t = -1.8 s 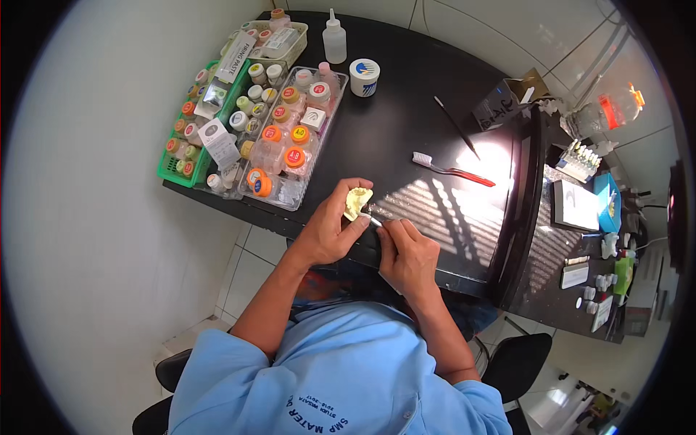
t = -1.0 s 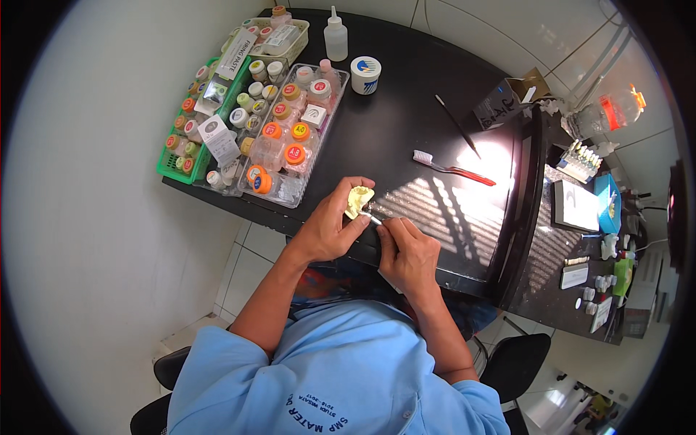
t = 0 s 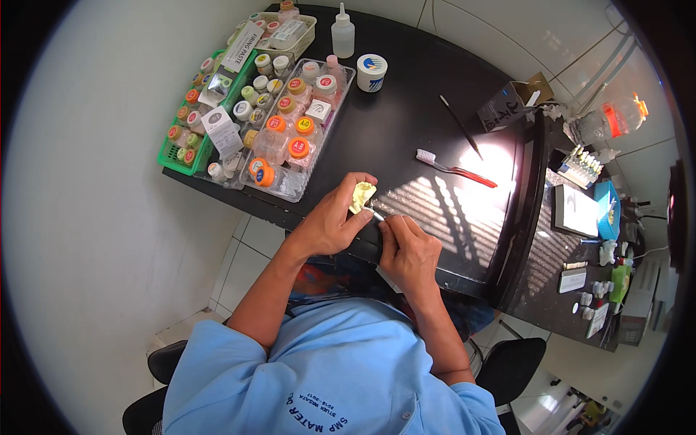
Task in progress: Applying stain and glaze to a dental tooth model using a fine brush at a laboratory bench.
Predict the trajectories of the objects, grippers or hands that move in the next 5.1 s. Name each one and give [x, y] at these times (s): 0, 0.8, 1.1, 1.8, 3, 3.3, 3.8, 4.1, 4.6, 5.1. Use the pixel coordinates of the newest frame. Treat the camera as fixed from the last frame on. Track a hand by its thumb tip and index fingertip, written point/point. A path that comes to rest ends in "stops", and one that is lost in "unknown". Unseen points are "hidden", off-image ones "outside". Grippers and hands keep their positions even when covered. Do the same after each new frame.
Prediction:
metal scalpel knife: [378, 216] [381, 215] [381, 214] [382, 215] [386, 211] [392, 208] [406, 208] [406, 204] [399, 206] [390, 210]
left hand: [369, 211]/[371, 182] [371, 209]/[371, 176] [371, 210]/[371, 177] [371, 210]/[372, 178] [374, 214]/[373, 176] [372, 218]/[372, 173] [355, 193]/[369, 172] [359, 204]/[363, 163] [364, 216]/[356, 185] [371, 212]/[370, 190]
right hand: [383, 223]/[388, 231] [386, 220]/[391, 229] [386, 220]/[391, 229] [387, 221]/[392, 230] [391, 219]/[395, 226] [396, 215]/[399, 222] [401, 212]/[404, 213] [405, 212]/[405, 207] [400, 214]/[401, 224] [393, 216]/[400, 227]

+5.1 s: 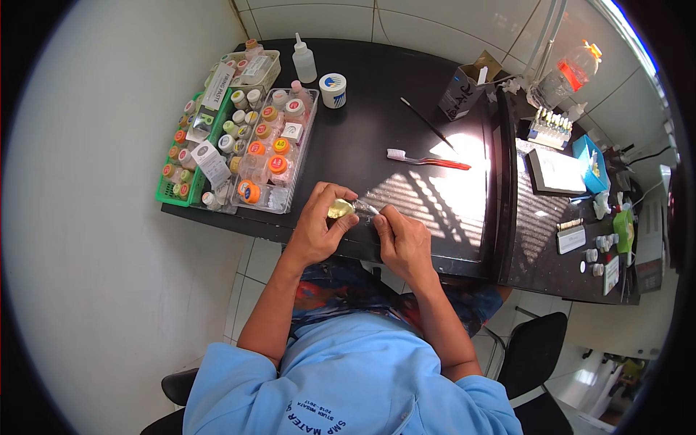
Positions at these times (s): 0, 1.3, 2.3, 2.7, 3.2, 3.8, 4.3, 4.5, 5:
yellow dental plaster model: [339, 209] [346, 212] [343, 214] [342, 213] [340, 214] [348, 223] [352, 231] stops
metal scalpel knife: [372, 210] [372, 226] [372, 228] [372, 227] [377, 226] [384, 224] [380, 242] stops
left hand: [355, 215]/[350, 196] [369, 227]/[351, 191] [367, 228]/[351, 197] [366, 228]/[350, 199] [366, 226]/[349, 200] [374, 246]/[359, 202] [376, 253]/[365, 210] stops
right hand: [376, 215]/[385, 225] [374, 228]/[390, 241] stops

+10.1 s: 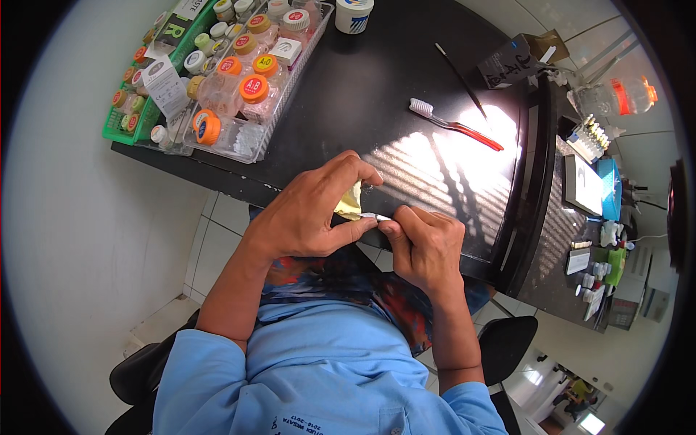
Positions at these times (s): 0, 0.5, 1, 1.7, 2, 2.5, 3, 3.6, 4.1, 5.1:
yellow dental plaster model: [349, 202] [348, 203] [348, 205] [348, 206] [348, 205] [348, 206] [349, 204] [357, 159] [415, 89] [426, 106]
metal scalpel knife: [380, 217] [378, 216] [378, 215] [378, 218] [378, 217] [377, 217] [377, 217] [473, 194] [498, 89] [473, 119]
left hand: [369, 224]/[373, 182] [368, 222]/[371, 182] [367, 222]/[371, 186] [363, 225]/[371, 191] [364, 222]/[372, 187] [365, 223]/[371, 191] [365, 224]/[371, 189] [375, 187]/[369, 125] [440, 122]/[418, 65] [433, 129]/[443, 82]
right hand: [380, 221]/[401, 231] [380, 219]/[401, 231] [379, 218]/[400, 230] [377, 220]/[402, 232] [377, 219]/[400, 231] [376, 221]/[400, 231] [379, 219]/[401, 231] [473, 203]/[464, 205] [496, 94]/[489, 94] [475, 130]/[473, 116]

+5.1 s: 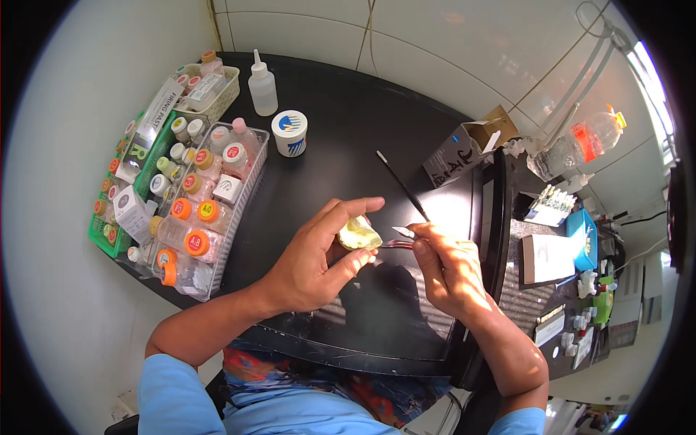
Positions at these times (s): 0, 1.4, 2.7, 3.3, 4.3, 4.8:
metal scalpel knife: [411, 234] [387, 252] stops
left hand: [366, 256]/[375, 204] [368, 254]/[365, 234] stops
right hand: [413, 245]/[411, 230] [393, 268]/[395, 254] [393, 265]/[398, 263] stops

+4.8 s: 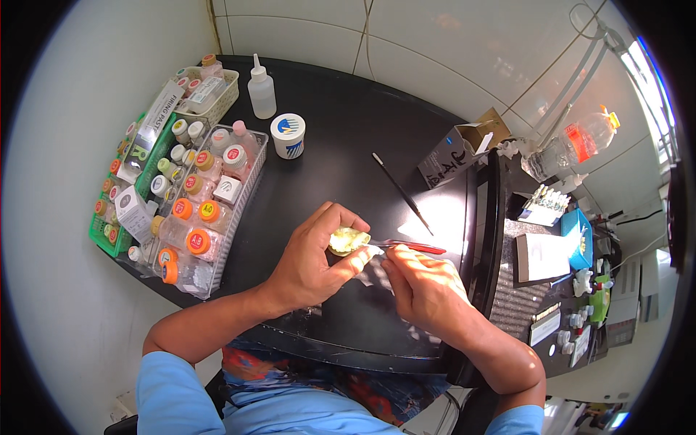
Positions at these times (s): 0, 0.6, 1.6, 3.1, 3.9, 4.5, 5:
yellow dental plaster model: [348, 240] [347, 241] [347, 243] [357, 222] [352, 221] [350, 225] [341, 240]
metal scalpel knife: [383, 250] [383, 249] [383, 249] [406, 235] [402, 229] [397, 234] [393, 244]
left hand: [361, 251]/[359, 233] [363, 249]/[357, 235] [362, 251]/[358, 235] [360, 243]/[343, 186] [356, 242]/[363, 194] [360, 250]/[365, 200] [359, 248]/[363, 224]
right hand: [386, 265]/[390, 263] [387, 267]/[388, 260] [386, 267]/[390, 263] [404, 248]/[409, 237] [400, 247]/[406, 232] [398, 250]/[402, 237] [392, 257]/[395, 241]

